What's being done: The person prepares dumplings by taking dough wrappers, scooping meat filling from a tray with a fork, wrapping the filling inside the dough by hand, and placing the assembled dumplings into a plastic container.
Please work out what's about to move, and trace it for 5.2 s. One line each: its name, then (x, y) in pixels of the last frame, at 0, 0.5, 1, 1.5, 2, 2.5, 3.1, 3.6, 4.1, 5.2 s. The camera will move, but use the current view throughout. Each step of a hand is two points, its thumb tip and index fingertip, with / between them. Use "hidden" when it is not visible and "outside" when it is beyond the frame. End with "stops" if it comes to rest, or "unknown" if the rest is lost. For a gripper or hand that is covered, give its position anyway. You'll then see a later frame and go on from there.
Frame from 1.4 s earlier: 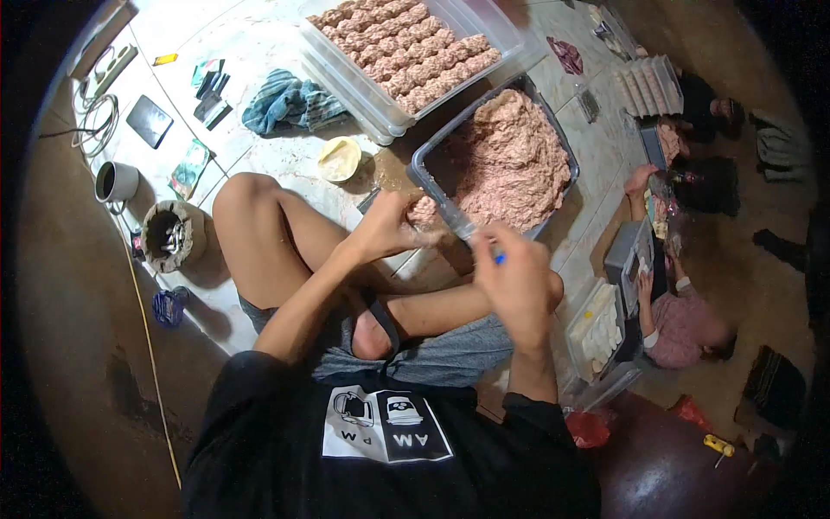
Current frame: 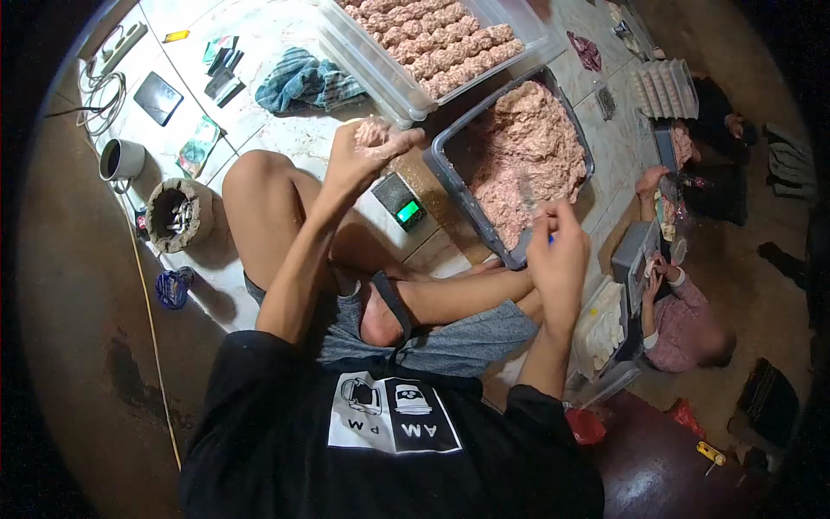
blue-handled metal fork: (537, 213) (544, 232) (536, 237) (519, 240) (551, 231) (555, 234) (454, 219) (511, 204) (513, 204) (424, 198)
meat-filled dumpling: (371, 132) (368, 151) (390, 164) (398, 179) (405, 192) (405, 192) hidden hidden hidden hidden
dumpling wrapper with meat filling: hidden hidden hidden hidden hidden (364, 125) (423, 181) (405, 169) (399, 169) (384, 170)
left hand: (415, 138)/(392, 153) (422, 153)/(402, 157) (419, 176)/(412, 162) (401, 197)/(411, 182) (375, 149)/(372, 129) (367, 118)/(371, 122) (437, 183)/(434, 174) (411, 155)/(413, 154) (375, 137)/(401, 140) (350, 139)/(396, 134)
right hand: (539, 213)/(539, 215) (539, 225)/(543, 218) (537, 237)/(537, 241) (517, 233)/(511, 230) (547, 227)/(549, 221) (549, 230)/(552, 212) (455, 216)/(456, 210) (514, 205)/(513, 200) (515, 206)/(515, 201) (433, 196)/(438, 198)

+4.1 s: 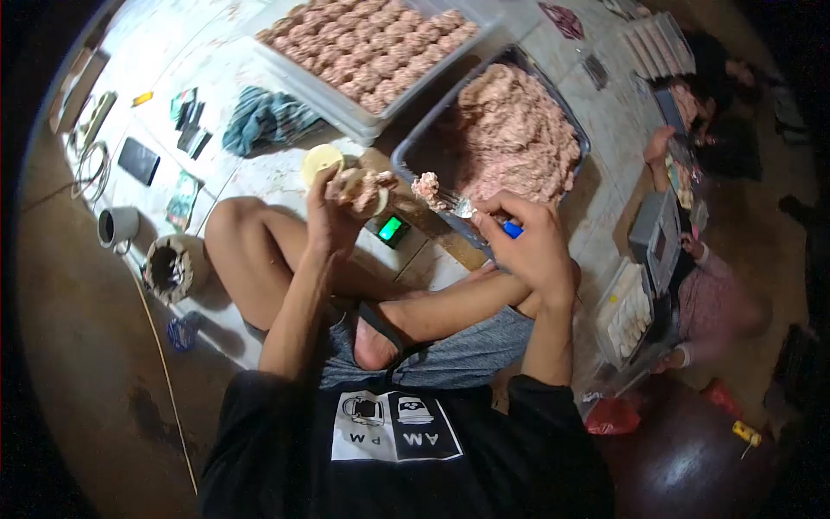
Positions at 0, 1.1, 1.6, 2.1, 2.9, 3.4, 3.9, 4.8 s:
blue-handled metal fork: (477, 214) (391, 218) (406, 213) (447, 189) (454, 222) (457, 230) (442, 258) (433, 243)
dumpling wrapper with meat filling: (362, 192) (342, 198) (352, 199) (399, 234) (378, 200) (383, 215) (403, 217) (403, 226)
left hand: (328, 166)/(359, 161) (303, 174)/(348, 159) (308, 169)/(369, 168) (353, 175)/(416, 191) (418, 218)/(400, 204) (416, 235)/(401, 203) (436, 246)/(424, 215) (408, 231)/(402, 217)
right hand: (479, 216)/(480, 209) (391, 219)/(398, 220) (396, 224)/(401, 220) (421, 211)/(430, 216) (443, 230)/(442, 227) (448, 245)/(448, 240) (429, 259)/(430, 258) (427, 246)/(440, 257)

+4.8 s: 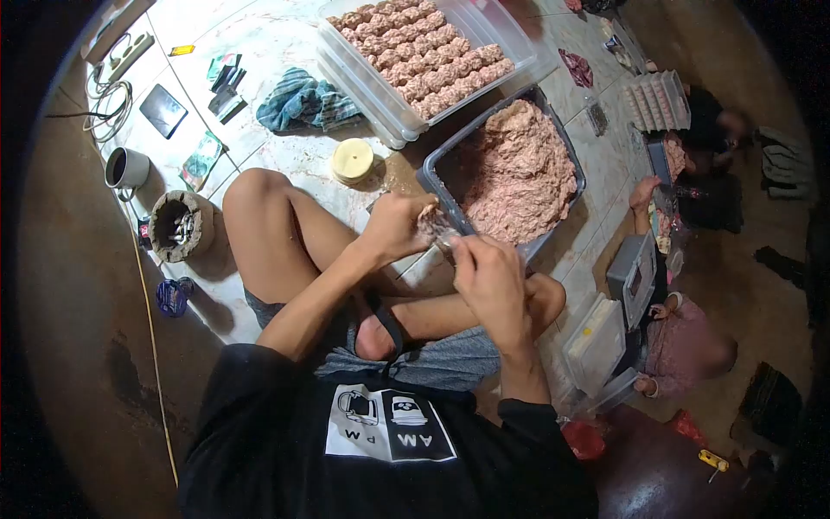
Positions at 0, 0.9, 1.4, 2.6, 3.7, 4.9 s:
blue-handled metal fork: (453, 243) (458, 244) (477, 240) (500, 242) stops
dumpling wrapper with meat filling: (428, 223) (430, 230) (429, 223) (334, 161) (394, 182) hidden
left hand: (431, 228)/(428, 215) (430, 245)/(435, 221) (435, 233)/(427, 222) (379, 152)/(363, 155) (415, 182)/(399, 163) (355, 168)/(353, 163)
right hand: (457, 239)/(464, 252) (469, 245)/(475, 244) (483, 245)/(486, 244) (400, 239)/(399, 209) (460, 25)/(463, 8) (464, 20)/(471, 19)

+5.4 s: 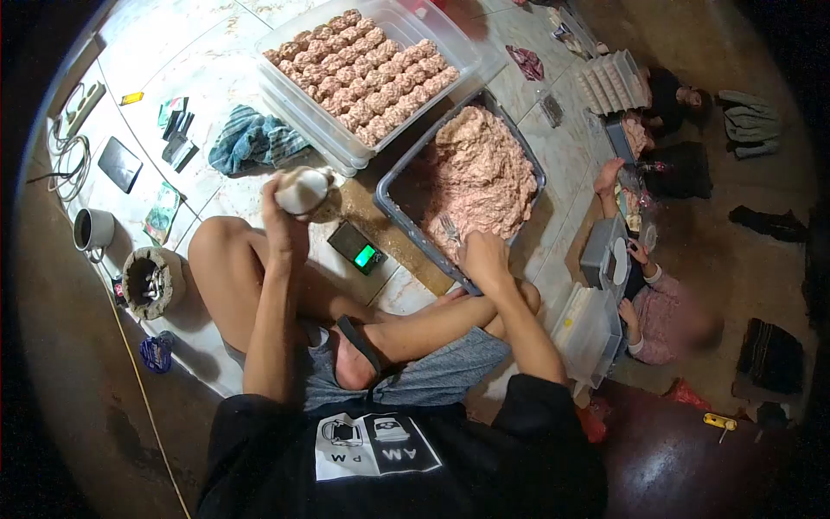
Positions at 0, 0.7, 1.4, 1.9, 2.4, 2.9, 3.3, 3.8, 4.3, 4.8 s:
blue-handled metal fork: (460, 247) (486, 257) (498, 255) (492, 271) (506, 264) (470, 240) (491, 275) (421, 248) (406, 247) (414, 257)
dumpling wrapper with meat filling: (302, 191) (362, 217) (353, 216) (357, 215) (366, 216) (346, 210) (363, 218) (365, 221) (360, 216) (368, 219)
left hand: (276, 174)/(304, 164) (385, 211)/(387, 206) (376, 208)/(376, 206) (366, 195)/(370, 209) (361, 193)/(378, 195) (370, 204)/(366, 204) (348, 196)/(359, 198) (331, 191)/(369, 193) (337, 199)/(374, 193) (381, 216)/(387, 193)
right hand: (467, 245)/(472, 246) (492, 263)/(491, 257) (505, 271)/(498, 265) (511, 280)/(510, 277) (506, 271)/(497, 252) (479, 252)/(474, 241) (496, 281)/(493, 276) (429, 262)/(428, 253) (413, 260)/(411, 255) (411, 265)/(412, 263)

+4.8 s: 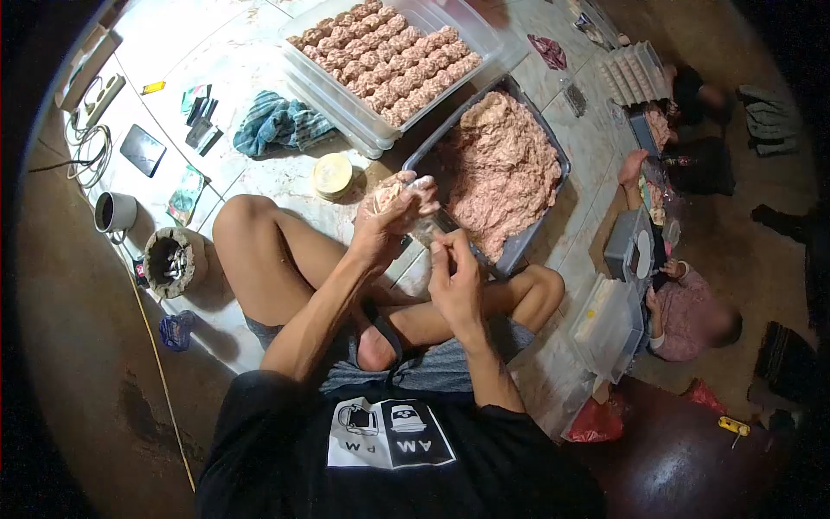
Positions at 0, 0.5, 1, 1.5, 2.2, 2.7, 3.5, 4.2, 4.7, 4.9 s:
blue-handled metal fork: (438, 237) (495, 232) (418, 237) (424, 233) (452, 216) (444, 255) (458, 242) (461, 243) (481, 257) (459, 262)
dumpling wrapper with meat filling: (393, 197) (387, 197) (378, 204) (381, 210) (424, 257) (402, 210) (405, 214) (416, 211) (410, 226) (422, 236)
left hand: (406, 194)/(413, 173) (355, 173)/(391, 166) (343, 173)/(400, 175) (342, 173)/(407, 178) (413, 188)/(456, 218) (423, 216)/(413, 197) (438, 241)/(419, 197) (443, 242)/(426, 218) (446, 240)/(424, 222) (424, 244)/(421, 229)
right hand: (436, 244)/(437, 243) (497, 242)/(495, 236) (427, 247)/(428, 243) (433, 242)/(430, 237) (440, 228)/(442, 232) (444, 248)/(437, 246) (467, 254)/(467, 241) (471, 254)/(466, 250) (481, 260)/(481, 258) (459, 264)/(458, 264)

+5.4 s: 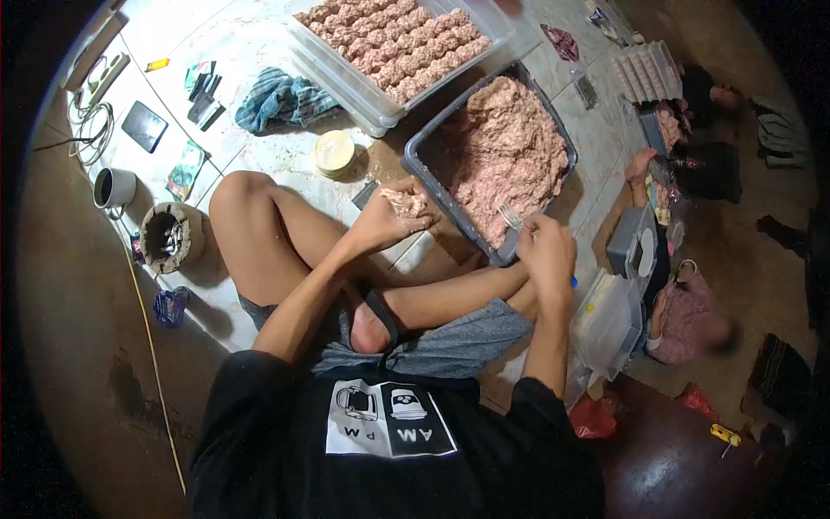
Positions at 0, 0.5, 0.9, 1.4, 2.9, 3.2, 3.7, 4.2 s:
blue-handled metal fork: (523, 227) (467, 237) (486, 232) (462, 237) (452, 233) (447, 238) (496, 229) (497, 217)
dumpling wrapper with meat filling: (406, 202) (429, 217) (424, 217) (421, 210) (413, 205) (422, 210) (394, 191) (378, 171)
left hand: (440, 219)/(422, 209) (433, 236)/(428, 214) (424, 236)/(415, 216) (441, 236)/(429, 219) (426, 220)/(416, 205) (429, 209)/(432, 175) (432, 186)/(406, 194) (418, 178)/(392, 183)
right hand: (526, 227)/(530, 228) (474, 240)/(477, 238) (491, 234)/(495, 230) (469, 236)/(472, 238) (458, 235)/(465, 236) (449, 243)/(454, 245) (500, 229)/(504, 230) (500, 216)/(504, 213)

